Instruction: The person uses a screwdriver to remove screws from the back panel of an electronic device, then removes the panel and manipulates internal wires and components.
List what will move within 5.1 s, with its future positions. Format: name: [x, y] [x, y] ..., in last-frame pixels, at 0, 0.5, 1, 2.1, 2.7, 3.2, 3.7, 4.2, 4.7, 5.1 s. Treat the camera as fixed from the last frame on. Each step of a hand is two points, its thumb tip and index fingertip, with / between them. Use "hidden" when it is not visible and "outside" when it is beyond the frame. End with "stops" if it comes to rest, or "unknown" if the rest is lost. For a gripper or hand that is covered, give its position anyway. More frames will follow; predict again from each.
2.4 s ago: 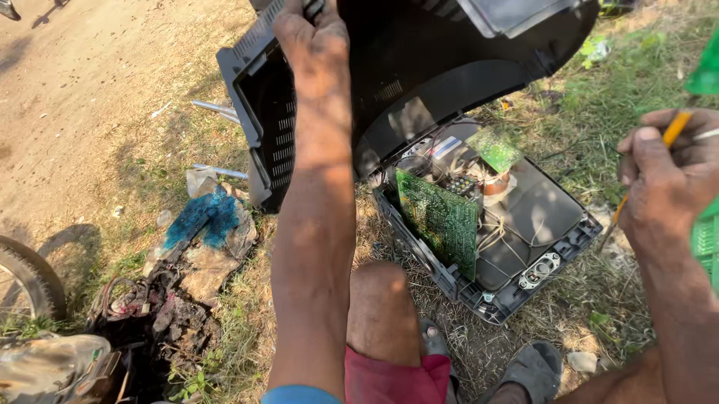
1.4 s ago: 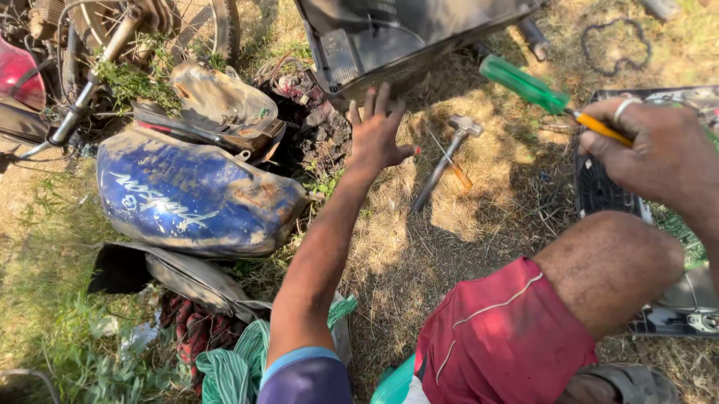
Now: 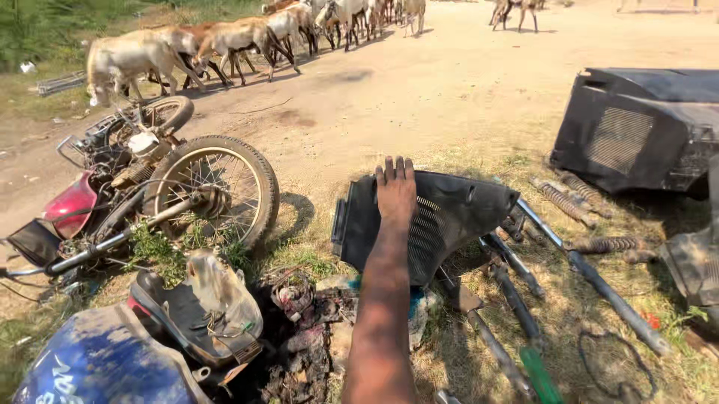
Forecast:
black plastic TV back cover: [421, 224] [422, 229] [416, 255] [414, 403] [351, 350] [334, 392] outside stops
left hand: [412, 193]/[408, 148] [415, 196]/[413, 165] [400, 333]/[394, 325] outside outside outside unknown

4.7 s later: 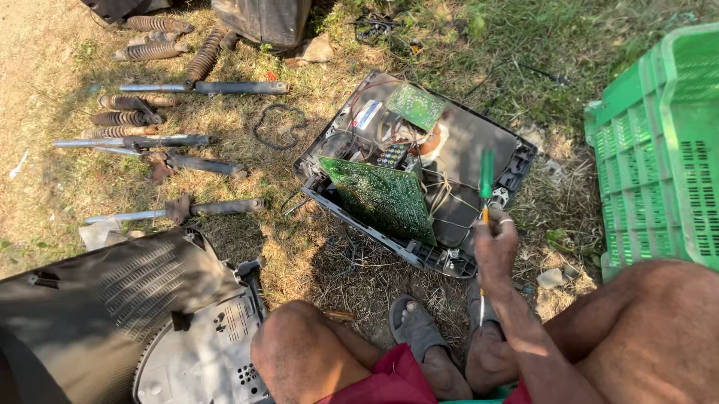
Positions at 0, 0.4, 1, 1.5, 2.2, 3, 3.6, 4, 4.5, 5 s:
green-handled screwdriver with yellow shaft: [485, 208] [488, 221] [484, 234] [486, 230] [489, 174] [499, 147] [493, 174] [497, 187] [488, 200] [484, 213]
large green circuit board: [382, 200] [382, 200] [382, 200] [382, 200] [385, 198] [386, 197] [381, 200] [340, 177] [381, 192] [377, 191]
left hand: [446, 331]/[402, 269] [398, 147]/[388, 113] [434, 132]/[413, 99] [430, 123]/[414, 87] [392, 131]/[384, 115] [361, 179]/[362, 157] [354, 180]/[362, 168] [296, 141]/[308, 122] [333, 141]/[323, 124] [419, 175]/[408, 158]
right hand: [477, 222]/[482, 211] [481, 215]/[488, 212] [476, 229]/[483, 226] [477, 231]/[485, 228] [486, 171]/[494, 159] [488, 147]/[487, 133] [483, 171]/[477, 162] [487, 184]/[484, 180] [480, 200]/[471, 191] [476, 215]/[480, 206]

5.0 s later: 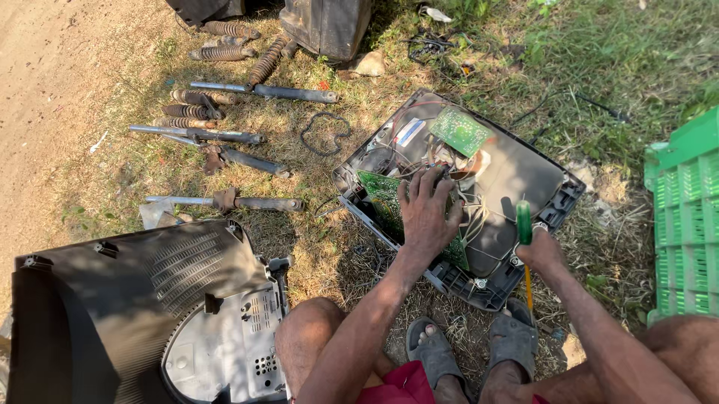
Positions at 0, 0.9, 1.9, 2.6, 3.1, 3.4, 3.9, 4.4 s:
green-handled screwdriver with yellow shaft: [526, 250] [541, 253] stops
large green circuit board: [413, 215] [404, 209] [363, 168] [366, 236] [369, 237] [369, 232] [378, 207] [390, 209]
left hand: [459, 204]/[450, 185] [424, 164]/[399, 145] [348, 128]/[347, 105] [329, 218]/[326, 207] [324, 221]/[320, 205] [331, 219]/[323, 203] [398, 264]/[402, 248] [354, 315]/[355, 317]
right hand: [516, 251]/[522, 242] [434, 240]/[447, 225] [365, 231]/[384, 213] [453, 242]/[451, 232] [432, 246]/[443, 244] [442, 247]/[443, 241] [438, 255]/[432, 241] [447, 253]/[443, 246]

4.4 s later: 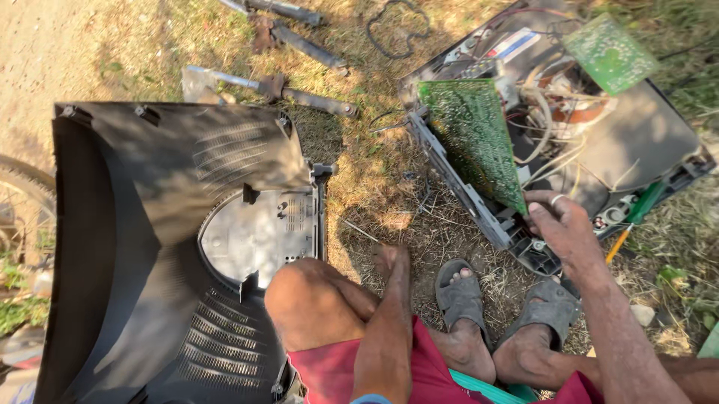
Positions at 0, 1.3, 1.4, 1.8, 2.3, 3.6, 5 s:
amber-handled screwdriver with steel shaft: [376, 240] [577, 276] [584, 274] [599, 257] [572, 263] [595, 219] [647, 143]
large green circuit board: [474, 140] [471, 159] [474, 160] [470, 163] [467, 164] [464, 147] [521, 125]
left hand: [395, 243]/[394, 245] [485, 228]/[501, 207] [485, 230]/[500, 208] [482, 240]/[494, 217] [480, 233]/[487, 222] [484, 221]/[506, 202] [463, 38]/[470, 35]
right hand: [529, 206]/[523, 197] [555, 296]/[553, 270] [557, 296]/[552, 269] [571, 281]/[558, 259] [552, 295]/[547, 273] [563, 257]/[562, 239] [550, 194]/[583, 149]

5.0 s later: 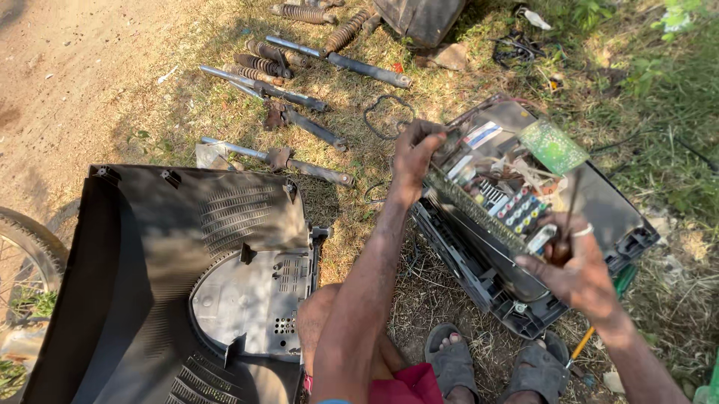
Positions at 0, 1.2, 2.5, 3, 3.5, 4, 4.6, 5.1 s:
amber-handled screwdriver with steel shaft: [568, 219] [523, 270] [533, 263] [520, 274] [520, 269] [567, 287] [517, 300] [509, 255]
large green circuit board: [489, 202] [485, 255] [487, 261] [484, 263] [487, 265] [519, 274] [506, 273] [499, 266]
left hand: [439, 136]/[444, 133] [431, 219]/[439, 202] [443, 214]/[443, 206] [434, 223]/[444, 203] [435, 228]/[446, 209] [481, 276]/[466, 228] [468, 281]/[457, 248] [479, 262]/[460, 232]
right hand: [517, 260]/[540, 223] [534, 294]/[535, 269] [549, 294]/[546, 269] [536, 299]/[531, 274] [534, 295]/[534, 273] [596, 318]/[582, 292] [537, 334]/[535, 309] [517, 272]/[523, 272]

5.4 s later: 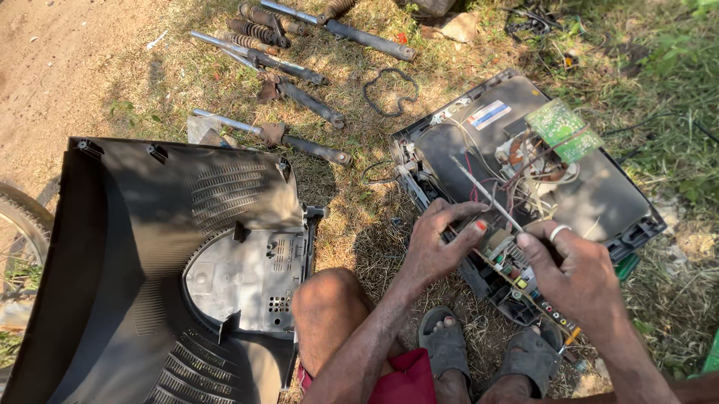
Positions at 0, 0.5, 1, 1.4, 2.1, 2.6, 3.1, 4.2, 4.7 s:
amber-handled screwdriver with steel shaft: [511, 221] [513, 225] [502, 236] [519, 239] [506, 236] [506, 231] [560, 249] [568, 230] [573, 216]
large green circuit board: [506, 258] [499, 244] [495, 247] [500, 245] [501, 238] [495, 236] [509, 255] [515, 251] [517, 253]
left hand: [484, 234]/[483, 209] [452, 188]/[458, 195] [462, 214]/[465, 228] [489, 264]/[495, 261] [487, 250]/[491, 243] [471, 232]/[482, 194] [462, 220]/[465, 186] [463, 219]/[475, 198] [467, 218]/[477, 194]
right hand: [517, 242]/[521, 242] [523, 250]/[525, 249] [483, 272]/[506, 245] [497, 272]/[515, 257] [492, 260]/[506, 258] [495, 252]/[498, 242] [576, 282]/[569, 245] [597, 236]/[601, 229] [606, 211]/[614, 212]

